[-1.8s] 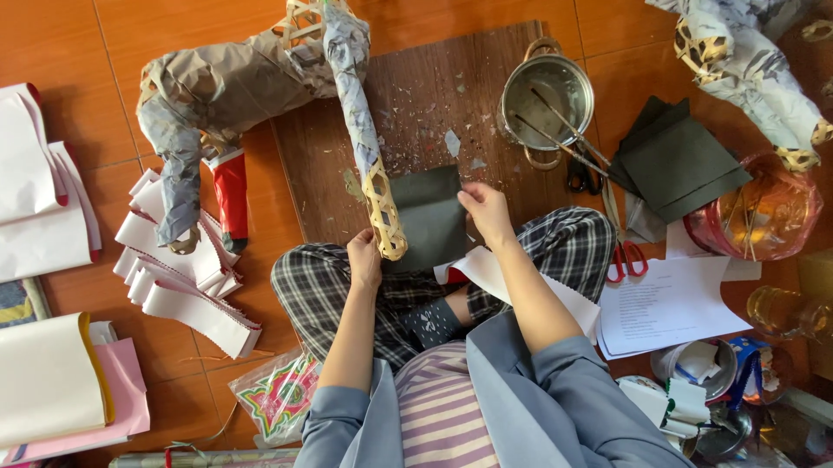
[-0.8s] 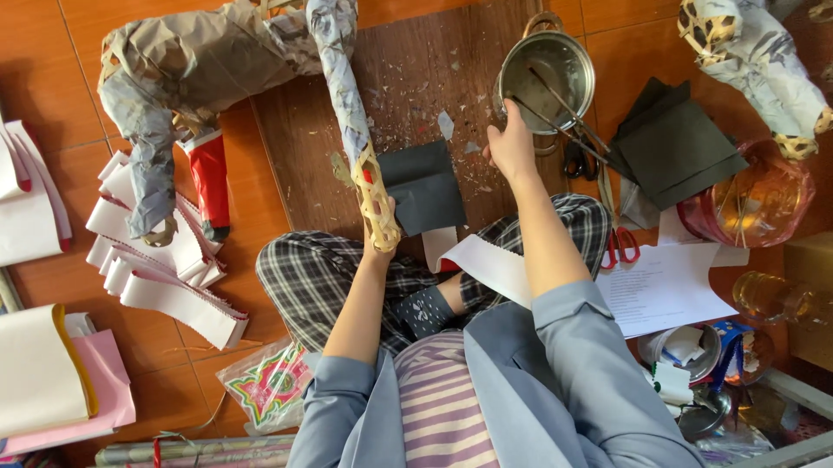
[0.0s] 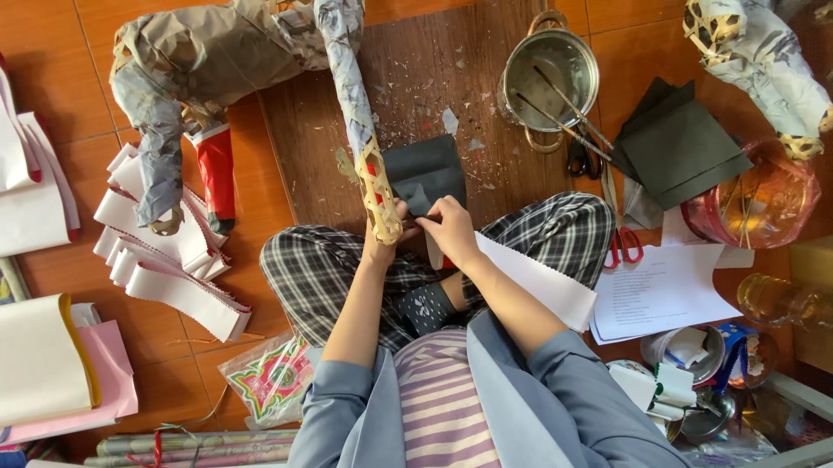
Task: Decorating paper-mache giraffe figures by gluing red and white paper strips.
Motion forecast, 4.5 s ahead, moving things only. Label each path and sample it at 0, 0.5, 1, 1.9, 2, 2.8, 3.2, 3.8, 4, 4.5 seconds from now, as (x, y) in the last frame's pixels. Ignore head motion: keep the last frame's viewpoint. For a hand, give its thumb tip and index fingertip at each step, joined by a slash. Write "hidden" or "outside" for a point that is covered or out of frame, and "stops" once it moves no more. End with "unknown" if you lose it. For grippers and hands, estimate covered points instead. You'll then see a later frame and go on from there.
paper-mache giraffe figure with red legs: (245, 55) (245, 55) (245, 55) (245, 55) (245, 55) (245, 55) (233, 42) stops
black paper sheet: (424, 189) (519, 157) (464, 189) (384, 236) (384, 236) (369, 208) (369, 194) (374, 204) (385, 206) (390, 215)
black paper sheet: (423, 152) (440, 196) (434, 185) stops
left hand: (399, 207)/(394, 201) (402, 211)/(393, 196) (404, 230)/(411, 228) (338, 228)/(352, 219) (342, 225)/(362, 220) (372, 231)/(359, 206) (371, 191)/(361, 182) (384, 180)/(355, 155) (386, 186)/(354, 155) (393, 189)/(371, 165)
right hand: (418, 221)/(432, 218) (541, 156)/(549, 164) (413, 253)/(418, 252) (408, 219)/(401, 203) (408, 219)/(401, 203) (386, 192)/(395, 187) (381, 179)/(389, 179) (377, 186)/(385, 192) (424, 186)/(416, 185) (395, 206)/(401, 207)

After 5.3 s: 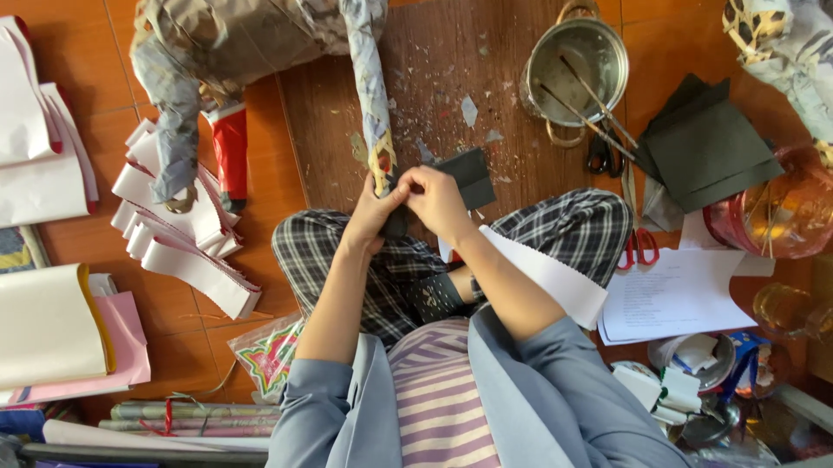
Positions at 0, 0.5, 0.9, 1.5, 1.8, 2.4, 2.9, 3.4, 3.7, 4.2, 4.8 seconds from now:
paper-mache giraffe figure with red legs: (260, 29) (257, 30) (264, 26) (266, 28) (269, 21) (270, 7) outside (253, 5) (265, 8) (274, 19) (266, 19)
black paper sheet: (394, 221) (390, 216) (390, 212) (386, 213) (386, 215) (383, 215) (386, 201) (384, 202) (396, 195) (397, 204) (399, 215)
red and white paper strip: (547, 276) (539, 274) (548, 269) (550, 279) (537, 187) (536, 174) (532, 169) (530, 187) (481, 227) (487, 222) (477, 182)
left hand: (404, 185)/(391, 163) (400, 182)/(390, 172) (399, 178)/(391, 170) (397, 180)/(389, 172) (397, 182)/(389, 175) (396, 175)/(388, 167) (395, 164)/(388, 158) (394, 164)/(386, 159) (380, 153)/(391, 152) (339, 165)/(366, 163) (366, 175)/(373, 171)
right hand: (403, 189)/(405, 184) (435, 247)/(440, 248) (463, 284)/(461, 275) (422, 211)/(427, 209) (534, 98)/(539, 71) (503, 72)/(533, 43) (511, 57)/(516, 49) (532, 62)/(521, 44) (440, 150)/(424, 126) (399, 211)/(377, 195) (432, 200)/(423, 204)

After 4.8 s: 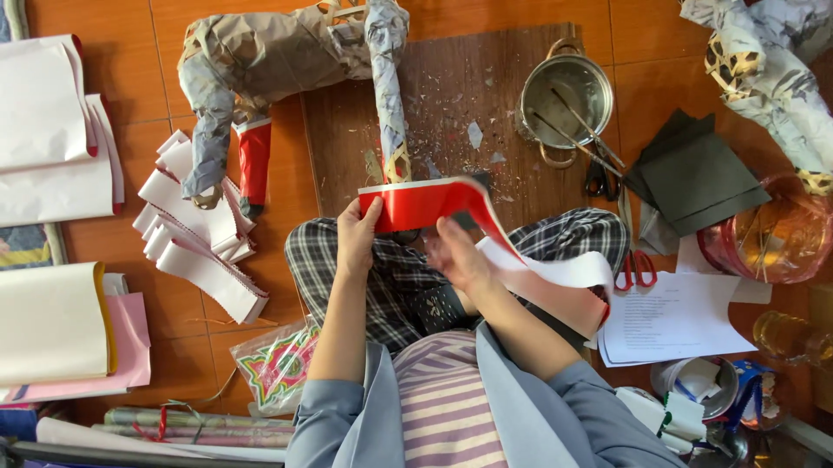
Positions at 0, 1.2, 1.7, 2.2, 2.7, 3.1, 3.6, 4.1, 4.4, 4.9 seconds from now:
red and white paper strip: (482, 208) (452, 209) (394, 206) (305, 144) (464, 144) (429, 179) (437, 184) (397, 201) (357, 147) (425, 158)
left hand: (376, 198)/(382, 195) (415, 210)/(389, 193) (418, 209)/(403, 191) (325, 136)/(280, 105) (415, 186)/(373, 153) (416, 199)/(397, 186) (413, 201)/(398, 191) (416, 216)/(366, 180) (353, 116)/(304, 86) (410, 173)/(373, 154)
right hand: (437, 224)/(429, 228) (435, 213)/(428, 220) (392, 193)/(388, 196) (392, 192)/(406, 167) (430, 187)/(421, 194) (439, 184)/(435, 181) (416, 190)/(409, 183) (390, 175)/(381, 179) (384, 185)/(404, 156) (418, 171)/(413, 175)

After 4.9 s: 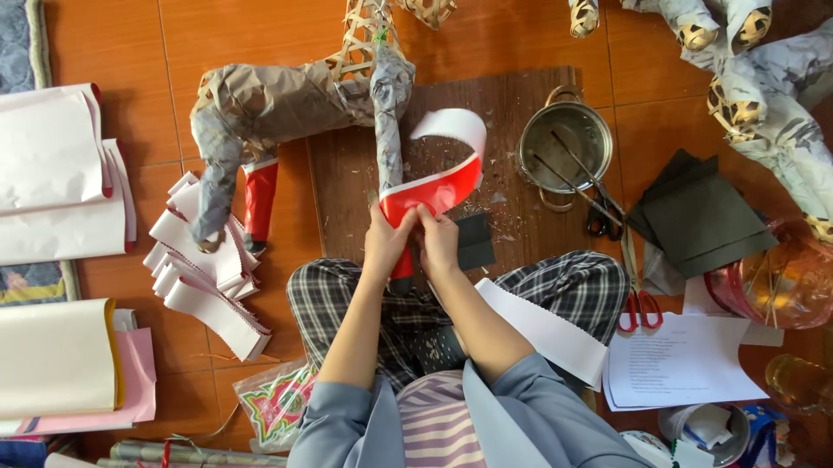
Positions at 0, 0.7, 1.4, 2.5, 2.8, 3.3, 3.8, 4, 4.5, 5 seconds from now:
paper-mache giraffe figure with red legs: (302, 101) (300, 106) (300, 100) (311, 113) stops
black paper sheet: (402, 285) (407, 290) (402, 292) (406, 302) (406, 308) (415, 306) stops
red and white paper strip: (429, 195) (404, 248) (402, 260) (404, 256) (403, 252) (403, 235) (408, 235) (401, 233) (406, 240) (407, 244)
thin glue stick: (575, 189) (575, 189) (575, 189) (575, 189) (575, 189) (575, 189) (591, 163) (576, 184) stops
left hand: (414, 211)/(379, 192) (416, 227)/(382, 195) (423, 165)/(401, 117) (417, 216)/(389, 187) (415, 209)/(366, 167) (383, 159)/(341, 128) (385, 146)/(389, 135) (376, 143)/(387, 130) (363, 150)/(380, 133) (386, 177)/(385, 144)
right hand: (424, 207)/(419, 211) (383, 197)/(379, 198) (399, 200)/(407, 185) (391, 170)/(389, 173) (393, 165)/(379, 169) (514, 181)/(515, 170) (566, 188)/(568, 177) (559, 214)/(554, 204) (457, 212)/(453, 197) (465, 194)/(460, 185)

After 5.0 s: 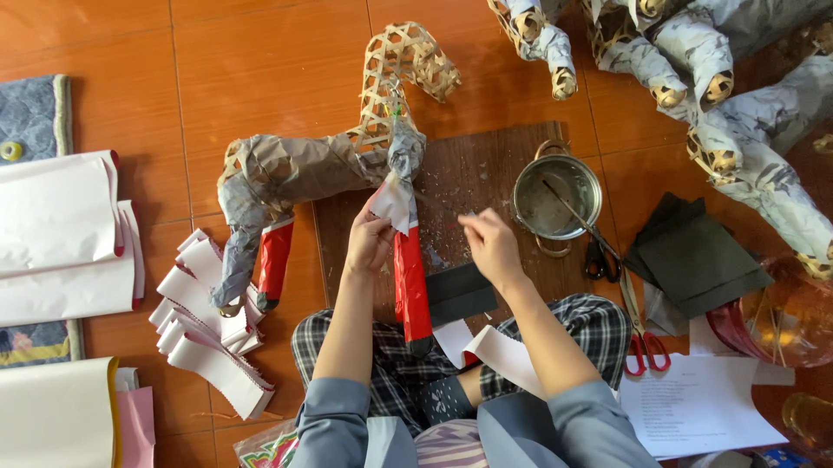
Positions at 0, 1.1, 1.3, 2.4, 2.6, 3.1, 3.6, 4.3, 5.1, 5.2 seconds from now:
paper-mache giraffe figure with red legs: (323, 166) (326, 163) (327, 162) (321, 160) (325, 163) (328, 169) (399, 152) (398, 147) stops
black paper sheet: (420, 347) (420, 347) (420, 347) (412, 341) (420, 346) (420, 357) (582, 251) (579, 245) stops
red and white paper strip: (411, 281) (414, 273) (415, 271) (409, 276) (413, 277) (416, 276) (533, 187) stops
left hand: (390, 218)/(388, 187) (409, 205)/(401, 173) (397, 192)/(406, 177) (417, 237)/(379, 202) (356, 272)/(333, 249) (196, 283)/(216, 265) (367, 284)/(369, 258) (383, 282)/(391, 268) (377, 280)/(389, 267) (375, 283)/(396, 276)
right hand: (465, 231)/(459, 223) (506, 231)/(507, 222) (422, 226)/(423, 235) (395, 192)/(395, 200) (403, 192)/(392, 198) (430, 313)/(410, 305) (576, 250)/(568, 241) (457, 292)/(453, 268) (460, 266)/(464, 266) (467, 267)/(467, 270)

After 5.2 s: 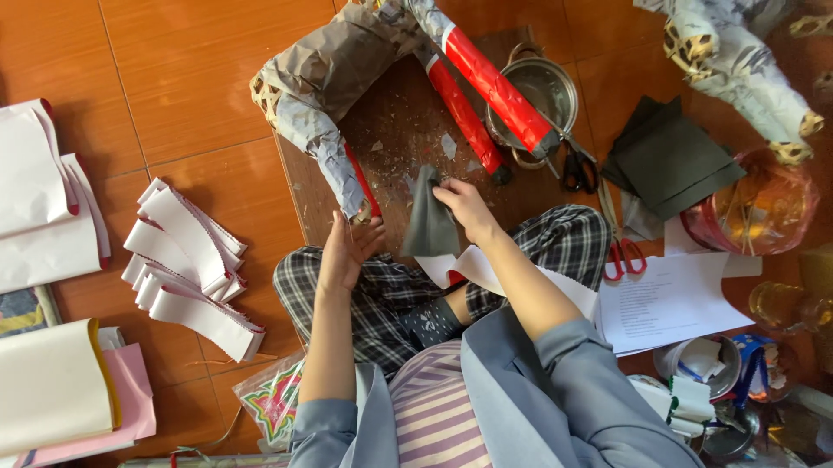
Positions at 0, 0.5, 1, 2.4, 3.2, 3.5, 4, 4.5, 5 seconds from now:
paper-mache giraffe figure with red legs: (349, 62) (332, 52) stops
black paper sheet: (428, 217) (396, 236) (397, 237) (397, 226) (407, 227) (407, 214) (393, 222) (399, 225) (407, 228)
left hand: (341, 215)/(364, 209) (387, 236)/(377, 218) (399, 243)/(382, 225) (359, 218)/(360, 226) (428, 239)/(418, 221) (405, 221)/(412, 211) (398, 241)/(396, 213) (402, 244)/(405, 220) (410, 238)/(412, 216)
right hand: (435, 192)/(435, 195) (445, 211)/(432, 219) (405, 241)/(425, 237) (439, 211)/(445, 215) (431, 199)/(433, 202) (435, 202)/(433, 199) unknown

